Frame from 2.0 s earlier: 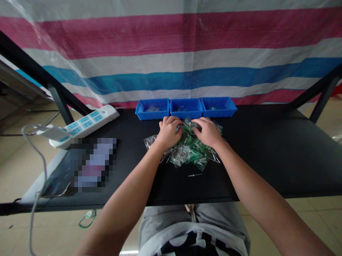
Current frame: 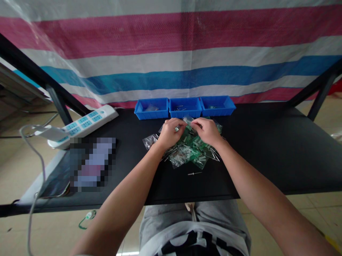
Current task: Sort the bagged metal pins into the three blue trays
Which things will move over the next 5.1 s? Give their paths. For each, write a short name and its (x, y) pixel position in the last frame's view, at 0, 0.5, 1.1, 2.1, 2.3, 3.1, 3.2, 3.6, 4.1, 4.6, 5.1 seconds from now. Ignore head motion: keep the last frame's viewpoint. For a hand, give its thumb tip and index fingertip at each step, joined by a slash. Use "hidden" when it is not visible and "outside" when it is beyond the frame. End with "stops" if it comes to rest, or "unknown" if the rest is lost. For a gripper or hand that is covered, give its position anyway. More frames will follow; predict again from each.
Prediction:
left hand: (184, 127)/(187, 126) (183, 123)/(185, 119) (188, 130)/(188, 131) (177, 130)/(181, 128) (178, 131)/(183, 130) (179, 129)/(183, 126) (181, 128)/(185, 126) (189, 128)/(189, 128) (183, 125)/(184, 130) (186, 125)/(184, 126) (185, 123)/(181, 132)
right hand: (191, 124)/(191, 127) (190, 125)/(188, 122) (191, 122)/(193, 131) (191, 129)/(190, 131) (190, 132)/(189, 133) (192, 123)/(193, 125) (191, 121)/(194, 124) (191, 122)/(193, 124) (189, 125)/(191, 125) (191, 121)/(195, 128) (190, 125)/(192, 124)

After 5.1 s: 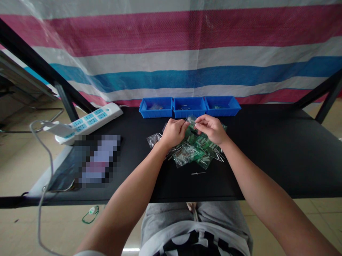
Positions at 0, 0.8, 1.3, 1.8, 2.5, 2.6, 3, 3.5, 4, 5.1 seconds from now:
left hand: (189, 123)/(185, 132) (187, 124)/(183, 132) (181, 121)/(180, 126) (177, 123)/(179, 120) (181, 125)/(183, 122) (184, 126)/(186, 124) (186, 129)/(189, 124) (191, 128)/(189, 119) (187, 123)/(189, 123) (184, 120)/(183, 121)
right hand: (195, 124)/(196, 124) (205, 120)/(205, 105) (207, 114)/(208, 113) (200, 126)/(196, 118) (194, 128)/(191, 123) (194, 128)/(191, 123) (195, 127)/(191, 122) (198, 123)/(199, 122) (195, 126)/(197, 112) (201, 117)/(200, 121)

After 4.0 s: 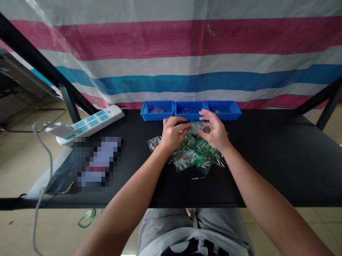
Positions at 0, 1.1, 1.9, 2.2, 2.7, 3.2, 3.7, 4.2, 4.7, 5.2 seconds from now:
small clear bag of pins: (196, 128) (199, 128) (194, 126) (166, 104) (162, 106) (159, 109) stops
small clear bag of pins: hidden hidden hidden (170, 130) (170, 130) (170, 130) (170, 130) (169, 130) (190, 128) (193, 128)
left hand: (189, 127)/(190, 126) (185, 124)/(184, 124) (189, 125)/(187, 126) (167, 114)/(165, 106) (169, 116)/(160, 103) (175, 131)/(173, 130) (163, 128)/(167, 124) (167, 129)/(167, 128) (190, 126)/(187, 125) (190, 128)/(190, 129)
right hand: (196, 130)/(198, 116) (203, 121)/(201, 125) (205, 122)/(199, 121) (208, 119)/(201, 118) (205, 122)/(198, 121) (199, 128)/(197, 129) (201, 128)/(198, 129) (200, 128)/(197, 129) (193, 129)/(193, 127) (195, 130)/(194, 127)

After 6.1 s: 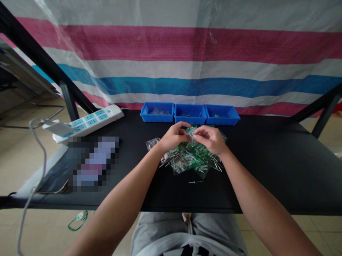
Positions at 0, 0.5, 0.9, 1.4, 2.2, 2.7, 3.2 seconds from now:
small clear bag of pins: (192, 138) (175, 117) (160, 113) stops
green bag of pins: hidden hidden hidden (178, 136) (180, 135) (191, 129) (194, 134)
left hand: (192, 139)/(191, 128) (173, 120)/(174, 117) (162, 119)/(162, 107) (172, 125)/(176, 121) (181, 141)/(174, 136) (193, 135)/(190, 125) (187, 131)/(190, 132)
right hand: (193, 137)/(194, 135) (199, 131)/(196, 126) (197, 132)/(196, 128) (199, 132)/(197, 131) (204, 129)/(201, 128) (193, 132)/(194, 132) (198, 133)/(196, 132)

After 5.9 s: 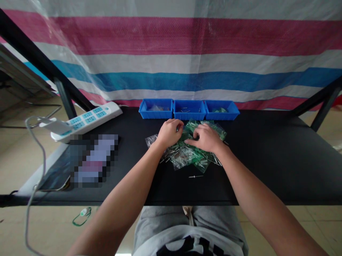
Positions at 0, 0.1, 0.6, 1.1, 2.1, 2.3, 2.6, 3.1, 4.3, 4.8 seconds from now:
green bag of pins: (192, 130) (192, 130) (190, 130) (191, 129) (191, 127) (191, 125) (189, 129) (192, 125) (222, 112) (222, 109)
left hand: (181, 127)/(184, 126) (181, 127)/(184, 126) (180, 127)/(184, 126) (182, 125)/(185, 123) (185, 125)/(187, 126) (183, 124)/(187, 126) (186, 124)/(186, 121) (191, 124)/(187, 119) (180, 122)/(180, 121) (183, 130)/(188, 125)
right hand: (186, 141)/(195, 140) (185, 141)/(194, 140) (184, 140)/(190, 135) (191, 131)/(198, 130) (196, 125)/(197, 125) (197, 125)/(197, 125) (193, 128)/(196, 128) (199, 127)/(196, 125) (215, 116)/(215, 115) (200, 128)/(198, 124)

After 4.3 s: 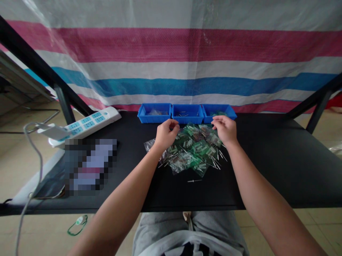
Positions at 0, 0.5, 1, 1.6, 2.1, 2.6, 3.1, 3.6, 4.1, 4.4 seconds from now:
green bag of pins: (190, 131) (190, 131) (190, 131) (187, 131) (189, 123) (191, 126) (189, 129) (190, 131) (189, 127) (189, 131)
left hand: (178, 126)/(178, 125) (181, 134)/(187, 130) (186, 138)/(189, 132) (182, 133)/(183, 127) (185, 126)/(183, 122) (189, 132)/(185, 124) (181, 126)/(184, 129) (181, 129)/(184, 130) (187, 123)/(183, 128) (189, 125)/(184, 130)
right hand: (213, 121)/(212, 119) (199, 132)/(196, 128) (194, 136)/(192, 131) (192, 136)/(191, 128) (195, 127)/(195, 125) (196, 127)/(196, 128) (196, 129)/(195, 126) (196, 133)/(195, 125) (196, 130)/(195, 123) (196, 134)/(193, 127)

